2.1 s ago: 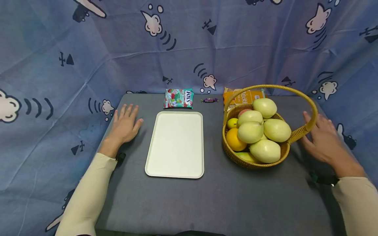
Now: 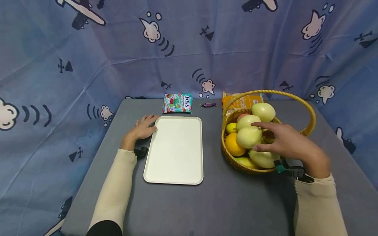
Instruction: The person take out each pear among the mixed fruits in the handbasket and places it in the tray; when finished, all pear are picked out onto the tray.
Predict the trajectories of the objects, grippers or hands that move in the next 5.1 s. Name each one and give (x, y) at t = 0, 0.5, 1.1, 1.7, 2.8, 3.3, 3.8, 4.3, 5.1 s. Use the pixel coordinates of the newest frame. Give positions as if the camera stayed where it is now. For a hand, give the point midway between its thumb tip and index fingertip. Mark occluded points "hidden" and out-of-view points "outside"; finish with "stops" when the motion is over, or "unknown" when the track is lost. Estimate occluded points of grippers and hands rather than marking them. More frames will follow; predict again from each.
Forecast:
pale green pear: (249, 137) (249, 137) (246, 127) (199, 118) (165, 118) (162, 120) stops
right hand: (258, 137) (254, 136) (250, 127) (205, 117) (171, 116) (167, 116) (170, 117) (195, 140) (263, 155)

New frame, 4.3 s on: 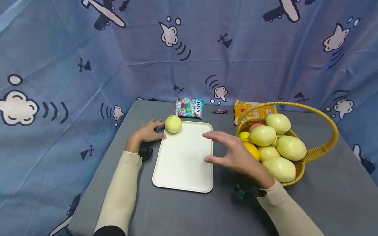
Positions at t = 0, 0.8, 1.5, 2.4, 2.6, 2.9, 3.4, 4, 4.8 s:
pale green pear: (280, 169) (280, 169) (279, 169) (258, 156) (249, 149) (235, 140) (214, 128) (196, 122) (192, 124)
right hand: (210, 147) (280, 168) (277, 168) (258, 155) (250, 149) (238, 140) (218, 127) (202, 119) (198, 120)

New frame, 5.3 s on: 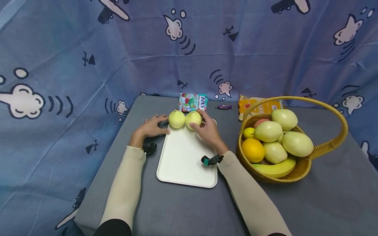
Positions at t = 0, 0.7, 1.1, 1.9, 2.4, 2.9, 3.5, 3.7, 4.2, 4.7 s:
pale green pear: (298, 144) (298, 144) (298, 144) (298, 144) (295, 142) (295, 143) (269, 141) (247, 138) (204, 133) (183, 132)
right hand: (200, 116) (215, 129) (255, 139) (296, 142) (295, 144) (295, 143) (270, 142) (249, 137) (207, 133) (187, 131)

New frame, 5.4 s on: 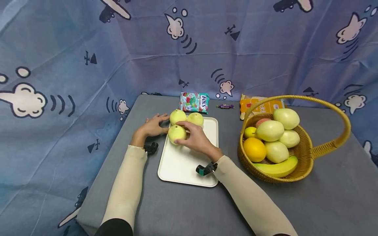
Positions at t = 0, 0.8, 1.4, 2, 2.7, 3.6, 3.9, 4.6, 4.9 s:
pale green pear: (270, 130) (270, 130) (270, 130) (270, 130) (269, 131) (256, 137) (234, 136) (200, 135) (197, 136)
right hand: (182, 133) (192, 136) (242, 142) (272, 136) (270, 134) (260, 138) (241, 137) (206, 135) (203, 134)

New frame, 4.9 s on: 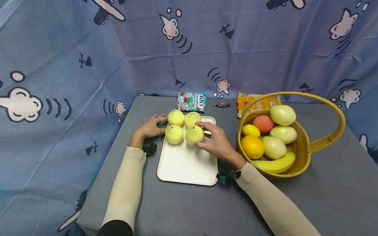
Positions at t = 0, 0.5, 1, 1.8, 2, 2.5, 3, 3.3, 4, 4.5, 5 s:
pale green pear: (283, 115) (283, 115) (283, 115) (283, 115) (283, 115) (281, 115) (280, 114) (280, 114) (275, 124) (236, 142) (199, 150)
right hand: (200, 133) (199, 134) (210, 138) (274, 125) (282, 121) (282, 116) (282, 114) (282, 114) (277, 124) (241, 142) (205, 150)

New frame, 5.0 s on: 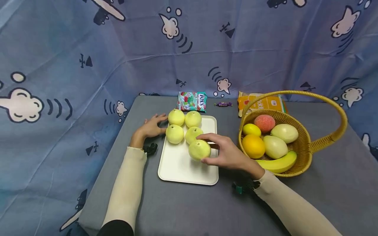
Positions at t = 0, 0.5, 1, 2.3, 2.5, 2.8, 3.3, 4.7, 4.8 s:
pale green pear: (200, 150) (184, 153) (176, 153) (171, 149) stops
pale green pear: (285, 133) (285, 133) (285, 133) (285, 133) (285, 133) (285, 133) (284, 132) (273, 132) (265, 135)
right hand: (205, 150) (190, 152) (181, 152) (229, 142) (248, 137) (270, 130) (283, 132) (276, 132) (268, 135)

